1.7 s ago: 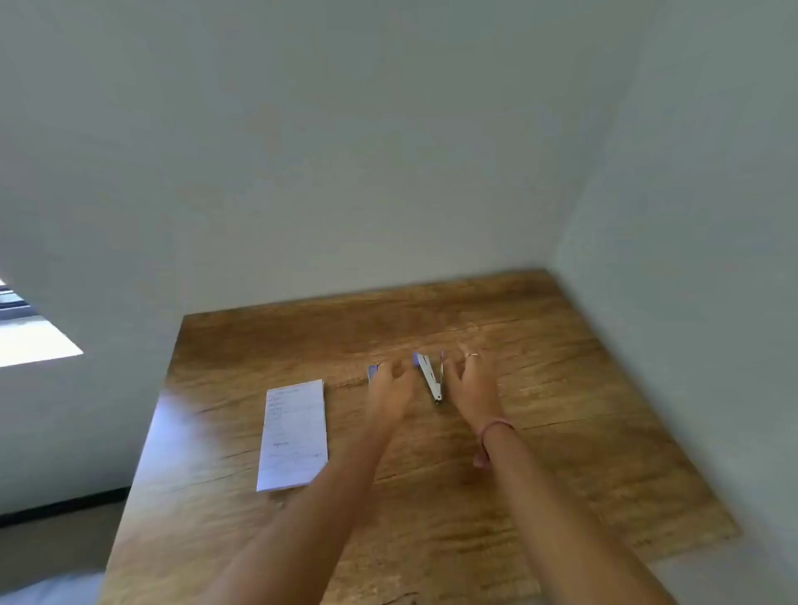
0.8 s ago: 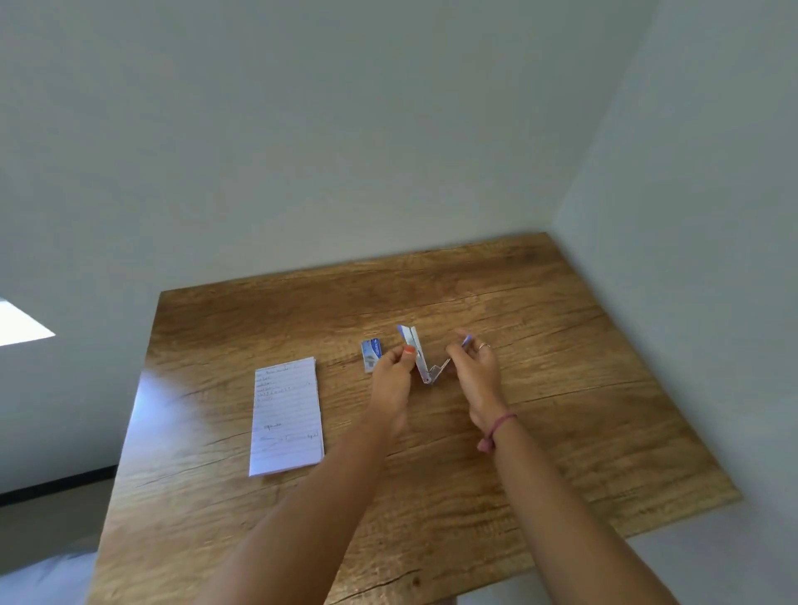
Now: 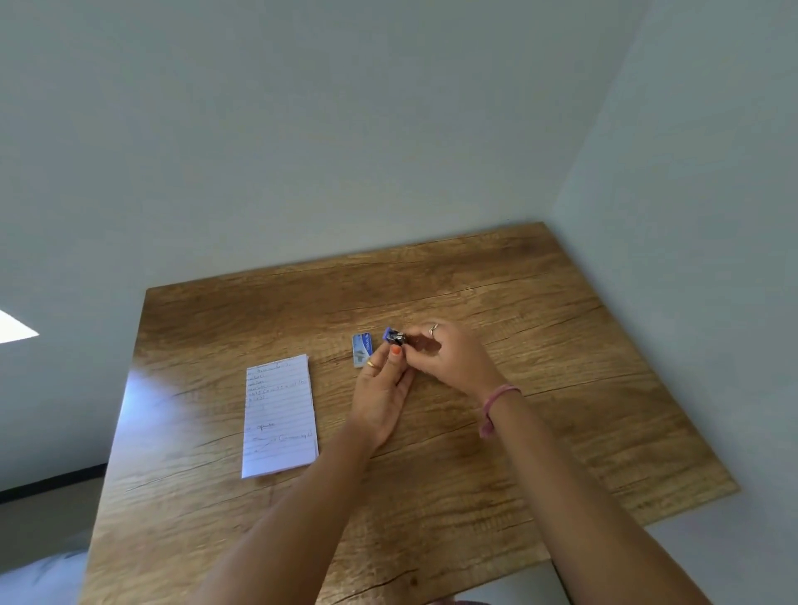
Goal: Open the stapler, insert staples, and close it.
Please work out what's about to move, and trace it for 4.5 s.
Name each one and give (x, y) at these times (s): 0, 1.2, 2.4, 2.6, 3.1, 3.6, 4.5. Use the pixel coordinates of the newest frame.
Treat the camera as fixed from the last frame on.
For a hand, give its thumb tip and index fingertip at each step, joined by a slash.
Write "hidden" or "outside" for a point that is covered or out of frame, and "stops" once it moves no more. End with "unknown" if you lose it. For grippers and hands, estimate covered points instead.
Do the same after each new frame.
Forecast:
silver and blue stapler: (398, 342) (433, 366) (430, 385) (429, 383) (426, 375) (420, 364) (432, 341)
left hand: (401, 349)/(412, 338) (402, 371)/(412, 372) (426, 364)/(439, 365) (423, 365)/(439, 365) (421, 364)/(436, 360) (417, 353)/(432, 349) (428, 345)/(427, 329)
right hand: (399, 347)/(396, 337) (455, 327)/(453, 320) (432, 331)/(415, 323) (427, 351)/(410, 343) (422, 356)/(412, 332) (425, 366)/(421, 356) (458, 348)/(442, 344)

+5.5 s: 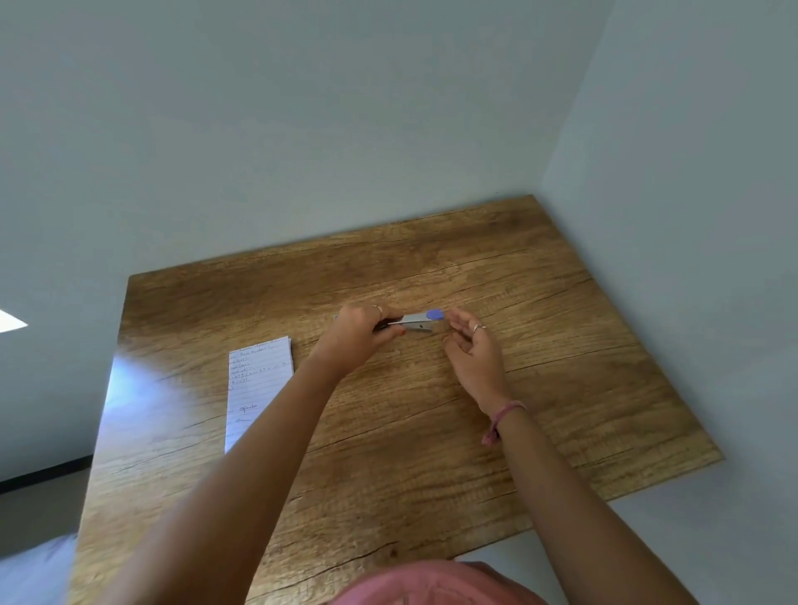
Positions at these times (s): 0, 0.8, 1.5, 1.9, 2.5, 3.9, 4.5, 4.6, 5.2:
silver and blue stapler: (413, 322) (413, 345) (440, 330) (442, 326) (436, 323) (412, 285) stops
left hand: (401, 325)/(401, 308) (417, 327)/(428, 331) (442, 376)/(455, 369) (430, 368)/(444, 364) (402, 363)/(418, 359) (353, 341)/(332, 331) stops
right hand: (445, 340)/(448, 309) (427, 321)/(424, 311) (433, 293)/(432, 290) (431, 292)/(427, 292) (427, 289)/(428, 292) (339, 322)/(345, 321) (346, 306)/(350, 307) (341, 307)/(343, 295) (342, 328)/(349, 332)

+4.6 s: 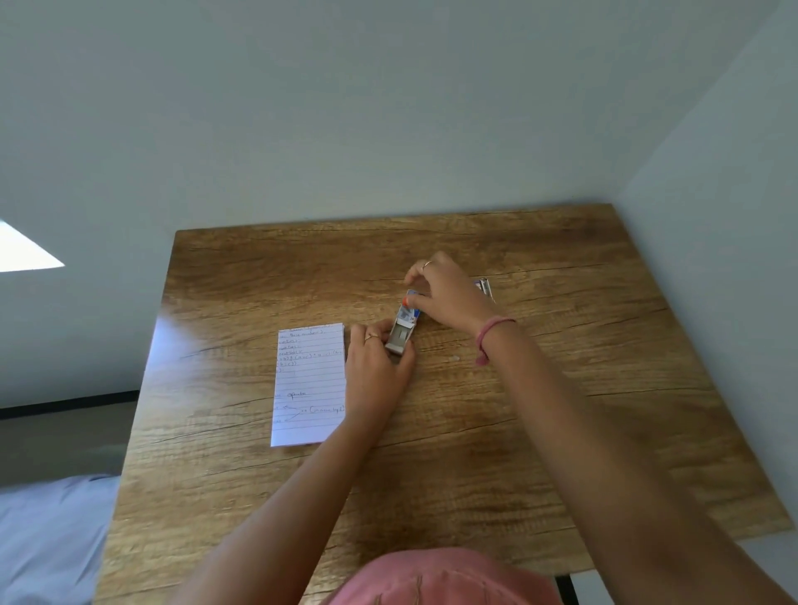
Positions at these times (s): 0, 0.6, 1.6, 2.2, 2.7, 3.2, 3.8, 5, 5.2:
silver and blue stapler: (485, 289) (485, 289) (485, 289) (485, 289) (485, 289) (485, 289) (485, 289) (485, 289) (499, 331)
short strip of staples: hidden hidden (442, 373) (442, 373) (442, 373) (442, 373) (441, 372) (532, 313) (506, 310)
left hand: (411, 340)/(389, 321) (410, 344)/(387, 320) (411, 340)/(384, 316) (411, 339)/(384, 318) (411, 339)/(381, 313) (421, 338)/(374, 307) (419, 339)/(379, 310) (475, 311)/(491, 312) (479, 313)/(500, 315)
right hand: (402, 301)/(405, 287) (402, 325)/(410, 330) (449, 354)/(439, 348) (397, 324)/(392, 324) (429, 289)/(415, 285) (418, 313)/(399, 309) (437, 371)/(430, 361) (540, 315)/(530, 305) (516, 310)/(508, 301)

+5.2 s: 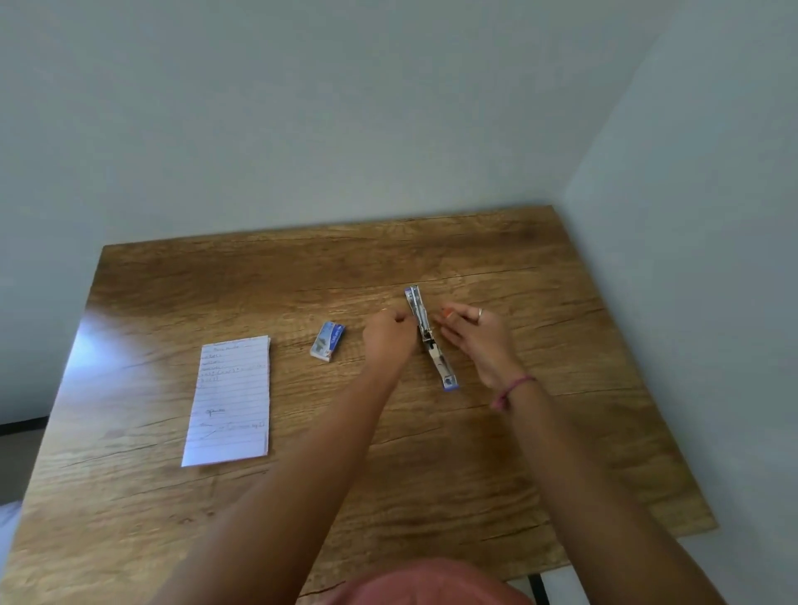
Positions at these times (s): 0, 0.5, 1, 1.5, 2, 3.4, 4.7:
silver and blue stapler: (428, 338) (440, 337) (456, 334) (466, 349) (472, 361) (458, 377) (457, 386)
short strip of staples: (439, 316) (450, 308) (464, 298) (473, 311) (478, 320) hidden hidden
left hand: (409, 320)/(427, 321) (426, 311)/(435, 315) (449, 309)/(442, 295) (465, 325)/(480, 323) (475, 330)/(490, 333) (468, 347)/(483, 361) (472, 362)/(488, 366)
right hand: (446, 316)/(440, 307) (441, 321)/(436, 306) (471, 299)/(466, 276) (471, 316)/(476, 281) (477, 325)/(476, 309) (471, 352)/(473, 338) (492, 373)/(462, 363)

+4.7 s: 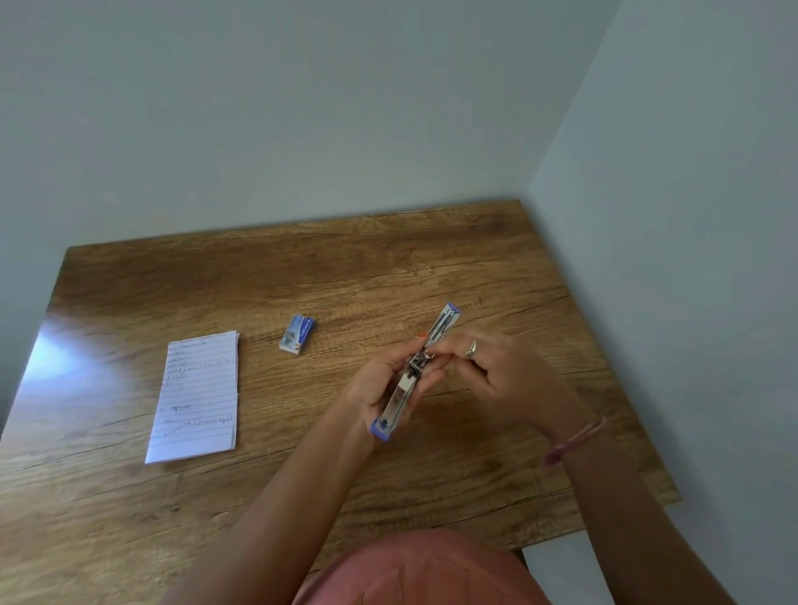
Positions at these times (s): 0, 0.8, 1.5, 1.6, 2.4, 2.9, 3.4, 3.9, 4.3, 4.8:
silver and blue stapler: (416, 365) (415, 371) (409, 374) (410, 374) (418, 382) (406, 378) (416, 386) (425, 381) (401, 386) (356, 393)
left hand: (434, 344)/(451, 348) (430, 350)/(444, 355) (425, 354)/(439, 355) (425, 352)/(438, 353) (429, 359)/(448, 362) (413, 354)/(430, 352) (419, 360)/(436, 359) (413, 390)/(427, 386) (391, 401)/(408, 400) (323, 356)/(351, 354)
right hand: (452, 353)/(425, 346) (469, 348)/(441, 338) (449, 365)/(478, 296) (415, 403)/(468, 302) (426, 361)/(427, 333) (392, 456)/(424, 333) (400, 449)/(419, 343) (416, 365)/(398, 341) (421, 343)/(376, 339) (331, 349)/(330, 367)

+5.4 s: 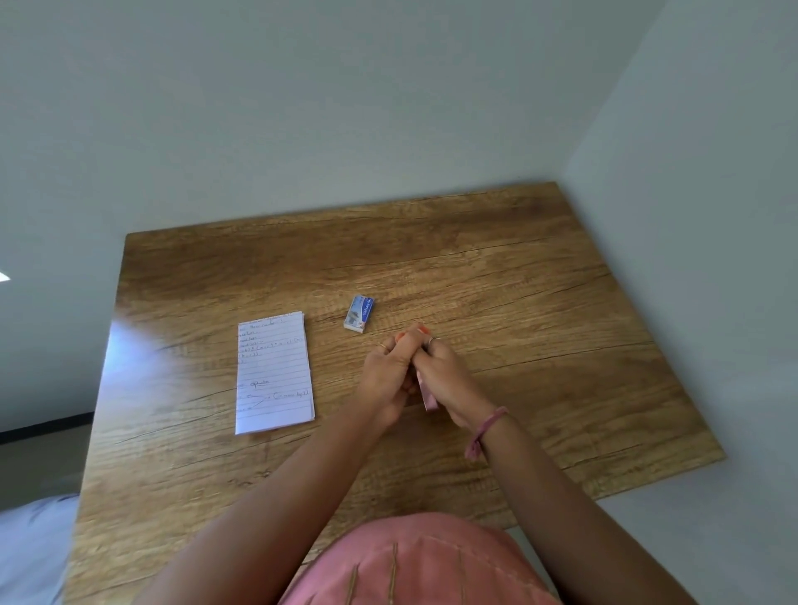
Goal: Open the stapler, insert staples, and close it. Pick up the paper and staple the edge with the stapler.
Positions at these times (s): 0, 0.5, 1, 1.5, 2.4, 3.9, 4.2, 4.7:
silver and blue stapler: (425, 384) (426, 384) (411, 348) (401, 356) (463, 359) (417, 335) (415, 358) (415, 358)
left hand: (432, 333)/(427, 348) (430, 334)/(427, 346) (414, 332)/(432, 332) (382, 329)/(417, 328) (392, 326)/(404, 314) (233, 341)/(235, 328) (211, 349)/(210, 337) (255, 379)/(248, 351)
right hand: (407, 341)/(389, 349) (404, 343)/(387, 348) (401, 340)/(399, 355) (379, 351)/(392, 348) (451, 315)/(439, 324) (406, 329)/(433, 306) (360, 339)/(377, 307) (298, 375)/(315, 341)

